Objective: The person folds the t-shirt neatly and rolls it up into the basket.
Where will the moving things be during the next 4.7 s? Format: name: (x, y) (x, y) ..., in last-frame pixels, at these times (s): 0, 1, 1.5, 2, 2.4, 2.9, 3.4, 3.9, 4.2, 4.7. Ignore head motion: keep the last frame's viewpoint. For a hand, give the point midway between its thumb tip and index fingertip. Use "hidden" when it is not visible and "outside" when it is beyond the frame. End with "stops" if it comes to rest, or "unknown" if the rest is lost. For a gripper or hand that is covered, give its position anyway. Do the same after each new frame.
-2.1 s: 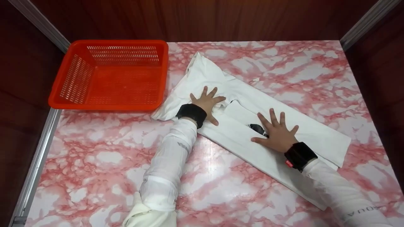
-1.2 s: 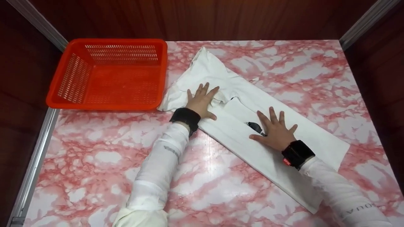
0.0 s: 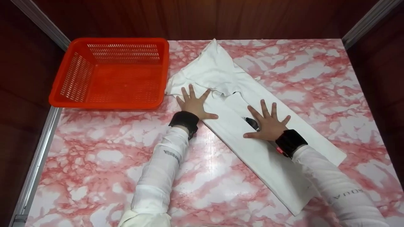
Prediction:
white t-shirt: (247, 120) (240, 115) (239, 115) (239, 116) (239, 116) (236, 117) (231, 115) (229, 116) stops
right hand: (251, 119) (241, 114) (241, 113) (238, 101) (234, 101) (234, 100) (232, 98) (231, 96) (230, 94) (229, 92)

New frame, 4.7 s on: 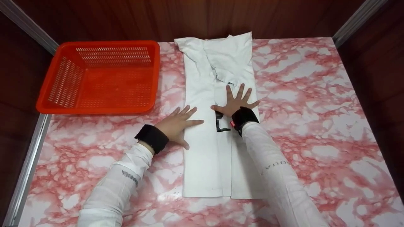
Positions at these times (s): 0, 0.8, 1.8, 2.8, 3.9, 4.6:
white t-shirt: (222, 117) (222, 118) (222, 118) (222, 118) (222, 115) (221, 100)
left hand: (199, 133) (210, 159) (212, 181) (209, 177) (204, 179) (200, 130)
right hand: (222, 94) (234, 120) (247, 153) (251, 182) (251, 178) (256, 133)

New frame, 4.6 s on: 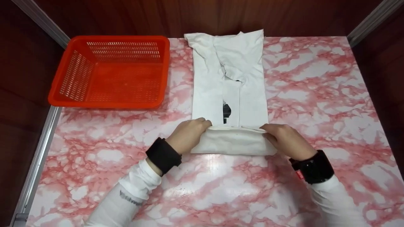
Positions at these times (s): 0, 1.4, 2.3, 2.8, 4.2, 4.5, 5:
white t-shirt: (230, 98) (229, 98) (229, 98) (229, 98) (227, 118) (227, 125) (227, 117)
left hand: (208, 127) (207, 133) (200, 129) (211, 149) (204, 170) (203, 178) (201, 162)
right hand: (265, 133) (263, 138) (267, 132) (257, 148) (265, 165) (265, 176) (265, 163)

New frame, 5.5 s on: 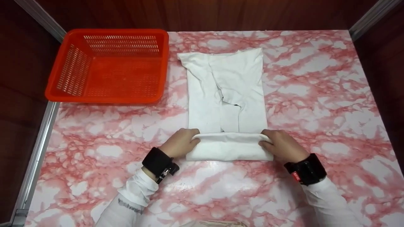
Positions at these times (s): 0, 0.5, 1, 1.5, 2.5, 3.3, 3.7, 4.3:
white t-shirt: (227, 108) (227, 107) (227, 107) (227, 107) (227, 106) (227, 120) (227, 124) (226, 119)
left hand: (203, 138) (200, 135) (194, 133) (212, 151) (203, 143) (198, 161) (196, 164) (197, 141)
right hand: (263, 140) (266, 138) (267, 133) (256, 147) (259, 138) (263, 157) (264, 161) (261, 141)

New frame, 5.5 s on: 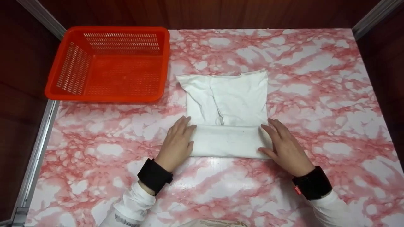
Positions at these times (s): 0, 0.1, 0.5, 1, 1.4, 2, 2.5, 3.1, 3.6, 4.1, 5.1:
white t-shirt: (227, 117) (227, 117) (227, 116) (227, 115) (227, 123) (228, 130) (228, 126) (227, 125) (228, 125) (228, 124) (229, 130)
left hand: (197, 132) (203, 138) (205, 143) (201, 136) (200, 148) (199, 154) (201, 133) (197, 123) (199, 122) (206, 139) (199, 140)
right hand: (264, 136) (261, 140) (257, 144) (259, 138) (262, 146) (264, 152) (264, 134) (261, 123) (262, 124) (259, 136) (262, 141)

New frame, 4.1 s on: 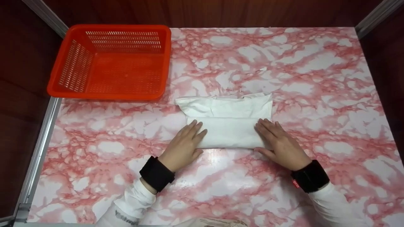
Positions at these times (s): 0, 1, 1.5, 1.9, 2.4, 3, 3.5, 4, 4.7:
white t-shirt: (229, 123) (230, 129) (229, 140) (229, 130) (227, 127) (229, 127) (225, 130) (214, 122) (138, 66)
left hand: (207, 137) (200, 138) (199, 140) (195, 116) (192, 113) (194, 114) (196, 116) (183, 108) (102, 52)
right hand: (260, 134) (263, 140) (267, 143) (267, 119) (264, 115) (266, 112) (259, 115) (253, 105) (191, 44)

